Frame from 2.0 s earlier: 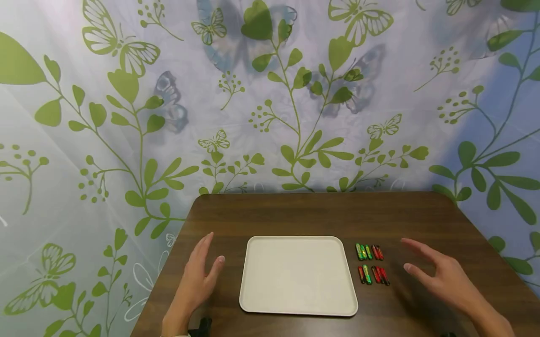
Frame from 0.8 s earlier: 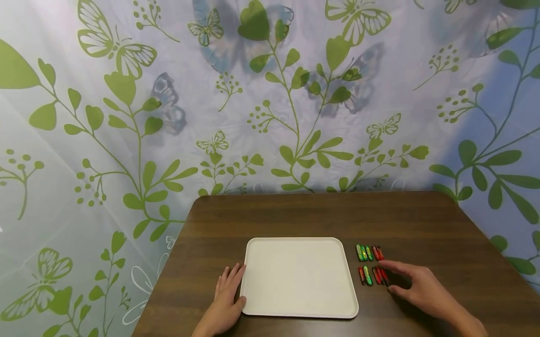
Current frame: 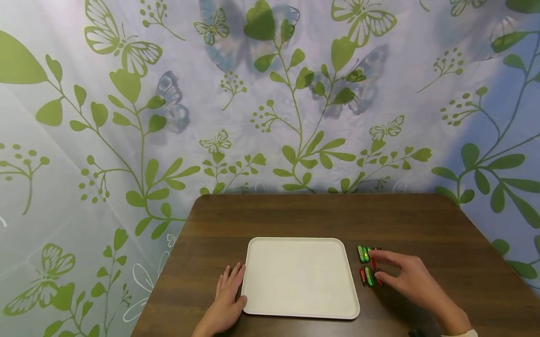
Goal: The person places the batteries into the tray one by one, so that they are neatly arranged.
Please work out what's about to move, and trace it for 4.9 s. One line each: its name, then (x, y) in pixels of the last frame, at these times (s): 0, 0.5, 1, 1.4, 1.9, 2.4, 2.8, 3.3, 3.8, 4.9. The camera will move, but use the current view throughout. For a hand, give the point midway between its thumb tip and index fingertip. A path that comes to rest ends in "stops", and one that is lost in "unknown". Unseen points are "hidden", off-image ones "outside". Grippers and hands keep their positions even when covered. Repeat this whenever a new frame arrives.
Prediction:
red and black battery: (374, 264) (339, 252) (305, 245) (283, 246) (264, 260) (252, 268) (248, 269) stops
right hand: (376, 266) (342, 253) (308, 247) (286, 248) (266, 260) (253, 268) (249, 268) (248, 270) (255, 265) (314, 259)

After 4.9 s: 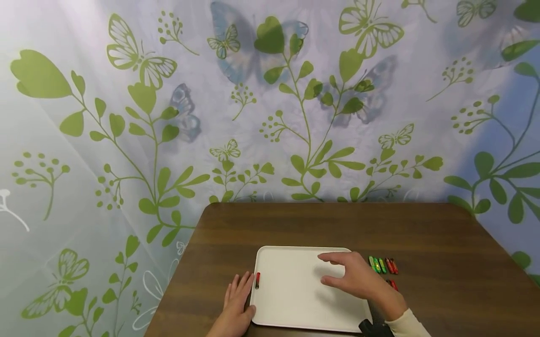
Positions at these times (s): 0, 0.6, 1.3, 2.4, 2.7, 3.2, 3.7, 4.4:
red and black battery: (395, 286) (395, 286) (395, 286) (397, 290) (390, 281) (352, 271) (319, 267) (283, 268)
right hand: (324, 269) (382, 281) (398, 290) (398, 292) (392, 284) (355, 274) (321, 270) (285, 271)

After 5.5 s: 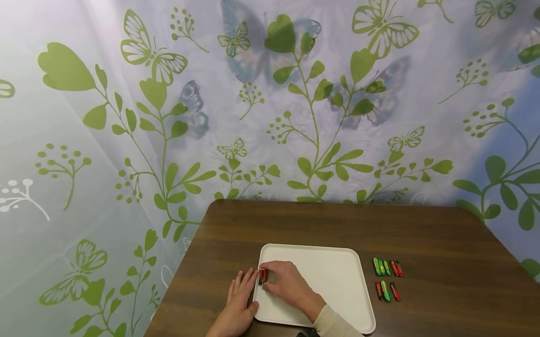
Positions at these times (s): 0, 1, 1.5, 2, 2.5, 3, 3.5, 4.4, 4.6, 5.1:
red and black battery: (395, 291) (395, 291) (395, 291) (395, 291) (395, 291) (395, 291) (395, 292) (366, 275) (349, 269) (317, 263)
right hand: (265, 278) (278, 274) (303, 270) (339, 274) (381, 284) (395, 292) (396, 293) (369, 276) (352, 270) (319, 263)

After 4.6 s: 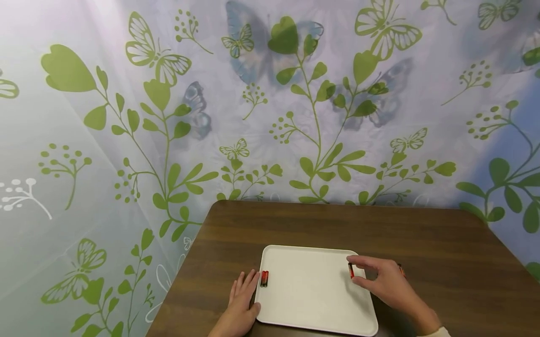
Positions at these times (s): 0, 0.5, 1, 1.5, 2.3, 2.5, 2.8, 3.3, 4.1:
red and black battery: (351, 271) (319, 264) (293, 268) (274, 274) (269, 278) stops
right hand: (354, 271) (321, 264) (295, 268) (276, 275) (270, 279) (271, 278) (277, 278) (305, 270) (344, 270)

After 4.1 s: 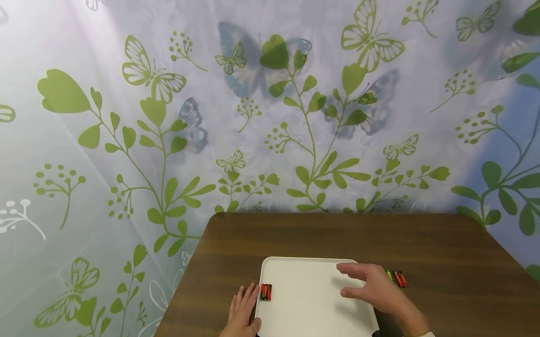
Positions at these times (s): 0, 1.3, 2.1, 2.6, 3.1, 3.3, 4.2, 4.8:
green and yellow battery: (389, 302) (389, 302) (384, 299) (348, 281) (316, 275) (303, 273) (273, 288) (270, 290)
green and yellow battery: (379, 277) (379, 277) (370, 275) (368, 274) stops
right hand: (343, 280) (388, 301) (384, 300) (350, 284) (317, 277) (304, 276) (274, 289) (271, 290)

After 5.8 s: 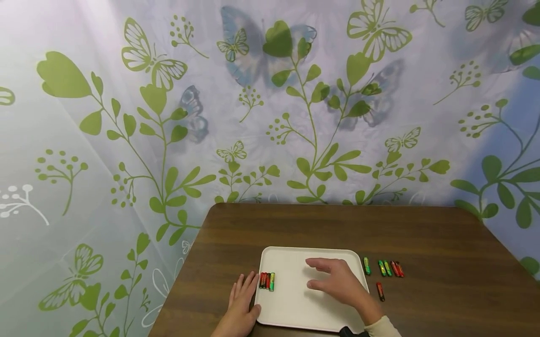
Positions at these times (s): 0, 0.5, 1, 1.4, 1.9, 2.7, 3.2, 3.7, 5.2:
red and black battery: (381, 291) (381, 291) (381, 291) (381, 291) (380, 290) (367, 279) (335, 270) (308, 270) (277, 280)
right hand: (310, 274) (335, 279) (362, 282) (378, 288) (382, 293) (369, 282) (337, 271) (312, 272) (277, 282)

